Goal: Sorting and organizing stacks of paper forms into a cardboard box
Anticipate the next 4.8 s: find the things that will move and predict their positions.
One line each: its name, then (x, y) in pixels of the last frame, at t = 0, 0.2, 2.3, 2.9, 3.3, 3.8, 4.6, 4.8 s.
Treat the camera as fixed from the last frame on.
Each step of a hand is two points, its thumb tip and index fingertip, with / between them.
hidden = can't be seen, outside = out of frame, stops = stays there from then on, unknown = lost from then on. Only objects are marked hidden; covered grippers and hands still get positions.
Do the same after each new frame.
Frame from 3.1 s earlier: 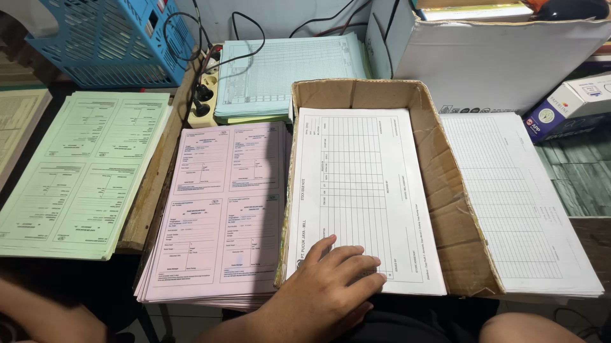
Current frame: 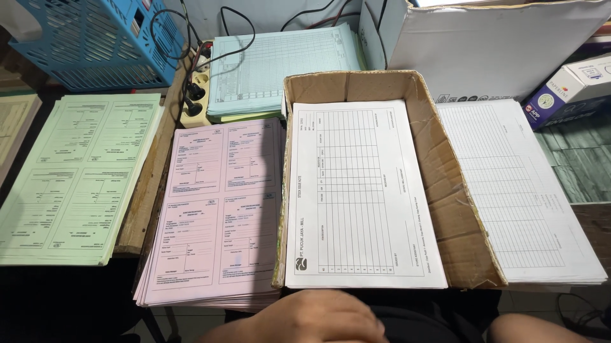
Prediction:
pink four-panel form: (220, 205) (220, 205) (348, 190) (353, 190) (355, 190) hidden hidden hidden
white ruled table form: (504, 185) (504, 185) (516, 192) (429, 156) (375, 179) (359, 200) (358, 191) (358, 191)
left hand: outside/(376, 339) (270, 338)/(270, 341) (407, 294)/(408, 302) (378, 295)/(385, 277) (384, 287)/(388, 265) outside (271, 276)/(279, 236) (265, 265)/(264, 211)

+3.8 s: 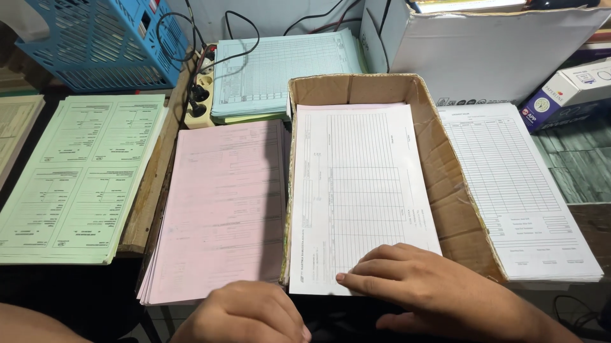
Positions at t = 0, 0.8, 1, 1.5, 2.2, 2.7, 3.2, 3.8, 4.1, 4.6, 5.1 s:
pink faintly printed sheet: (221, 205) (221, 205) (221, 205) (221, 205) (221, 205) (221, 205) (222, 201) (247, 181) (338, 192) (365, 197) (358, 193)
white grid ledger form: (509, 186) (509, 186) (509, 186) (509, 186) (509, 186) (511, 184) (505, 184) (502, 185) (523, 200) (433, 155) (389, 169)
left hand: outside (278, 270)/(285, 232) (273, 258)/(270, 208) (264, 259)/(243, 182) (251, 304)/(257, 262) (251, 302)/(256, 268) (239, 281)/(244, 266) (262, 294)/(269, 259) (391, 291)/(399, 289) (400, 313)/(420, 283) (373, 291)/(392, 277)
right hand: (370, 323)/(337, 277) (534, 240)/(504, 204) (553, 212)/(518, 184) (553, 228)/(491, 180) (491, 289)/(485, 248) (515, 283)/(498, 264) (543, 247)/(536, 234) (534, 256)/(504, 239) (567, 229)/(569, 201) (524, 274)/(530, 230) (428, 260)/(407, 240)

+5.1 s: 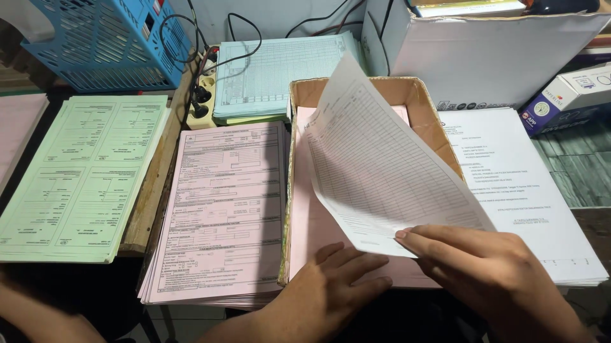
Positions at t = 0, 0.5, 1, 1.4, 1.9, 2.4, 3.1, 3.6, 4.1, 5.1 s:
white grid ledger form: (387, 171) (364, 200) (359, 191) stops
pink densely printed form: (222, 206) (222, 206) (222, 206) (222, 206) (222, 206) (222, 206) (222, 206) (224, 203) (226, 199) (230, 194)
left hand: (370, 293)/(389, 279) outside outside/(300, 342) (274, 273)/(267, 231) (321, 313)/(292, 220) (267, 305)/(259, 265) (252, 293)/(257, 269) (250, 284)/(254, 269) (250, 281)/(252, 263) (213, 235)/(209, 218)
right hand: (425, 263)/(404, 242) (373, 324)/(348, 279) (375, 291)/(353, 258) (468, 294)/(463, 265) (493, 258)/(479, 224) (517, 284)/(506, 257) (538, 276)/(519, 262) (543, 269)/(531, 253) (538, 267)/(523, 249) (529, 279)/(517, 265)

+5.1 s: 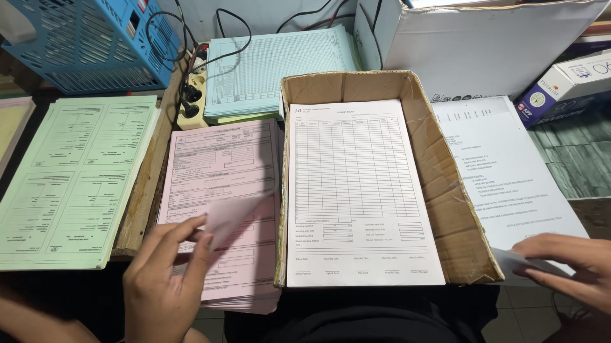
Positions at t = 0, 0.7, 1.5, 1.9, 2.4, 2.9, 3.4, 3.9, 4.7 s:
pink densely printed form: (220, 195) (292, 176) (379, 201) (350, 194) (343, 194) (332, 272) stops
white letter with logo: (503, 181) (507, 178) (495, 173) (385, 189) (367, 189) (357, 177) stops
left hand: (205, 238)/(200, 221) (360, 271)/(365, 263) (356, 295)/(365, 284) (356, 285)/(379, 262) (382, 285)/(381, 265) outside (304, 342)/(302, 328) (289, 316)/(290, 289) (240, 300)/(243, 282)
right hand: (526, 271)/(514, 257) (526, 249)/(496, 236) (540, 260)/(530, 245) (415, 272)/(382, 248) (378, 276)/(362, 240) (379, 293)/(358, 258) (371, 295)/(355, 248) (375, 290)/(355, 245) (507, 278)/(498, 256)

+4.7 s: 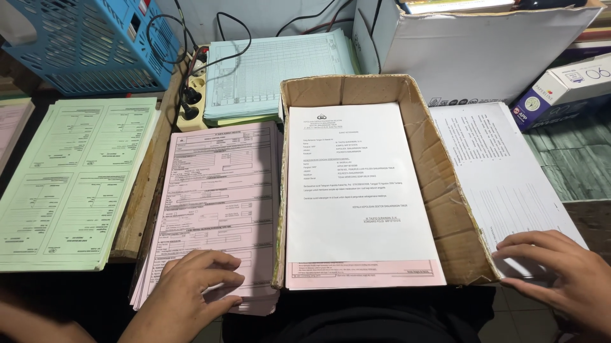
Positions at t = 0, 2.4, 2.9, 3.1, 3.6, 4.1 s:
pink densely printed form: (214, 209) (358, 197) (308, 222) hidden hidden hidden
white sheet with text paragraphs: (501, 184) (440, 168) (370, 178) (359, 188) (355, 191) (355, 192)
left hand: (240, 302)/(242, 285) (391, 307)/(403, 280) outside outside (286, 317)/(283, 300) (264, 271)/(262, 224)
right hand: (505, 281)/(496, 258) (515, 309)/(522, 253) (393, 284)/(363, 249) (368, 304)/(341, 265) (365, 286)/(341, 254) (512, 230)/(490, 224)

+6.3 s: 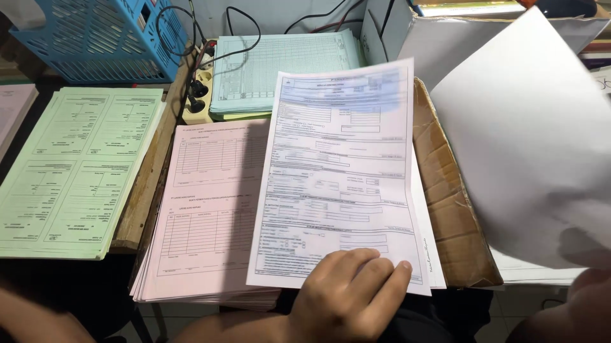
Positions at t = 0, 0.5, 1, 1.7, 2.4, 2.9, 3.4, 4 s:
pink form with blue stain: (342, 179) (327, 204) (322, 192) hidden hidden hidden hidden hidden
white CV. Arafah Mina receipt sheet: hidden (407, 177) (402, 199) (361, 192) stops
left hand: (399, 265)/(404, 267) (380, 287)/(401, 278) (359, 279)/(371, 258) (283, 282)/(276, 268) (278, 258)/(269, 232) (264, 308)/(269, 256) (238, 285)/(249, 261) (242, 289)/(252, 264)

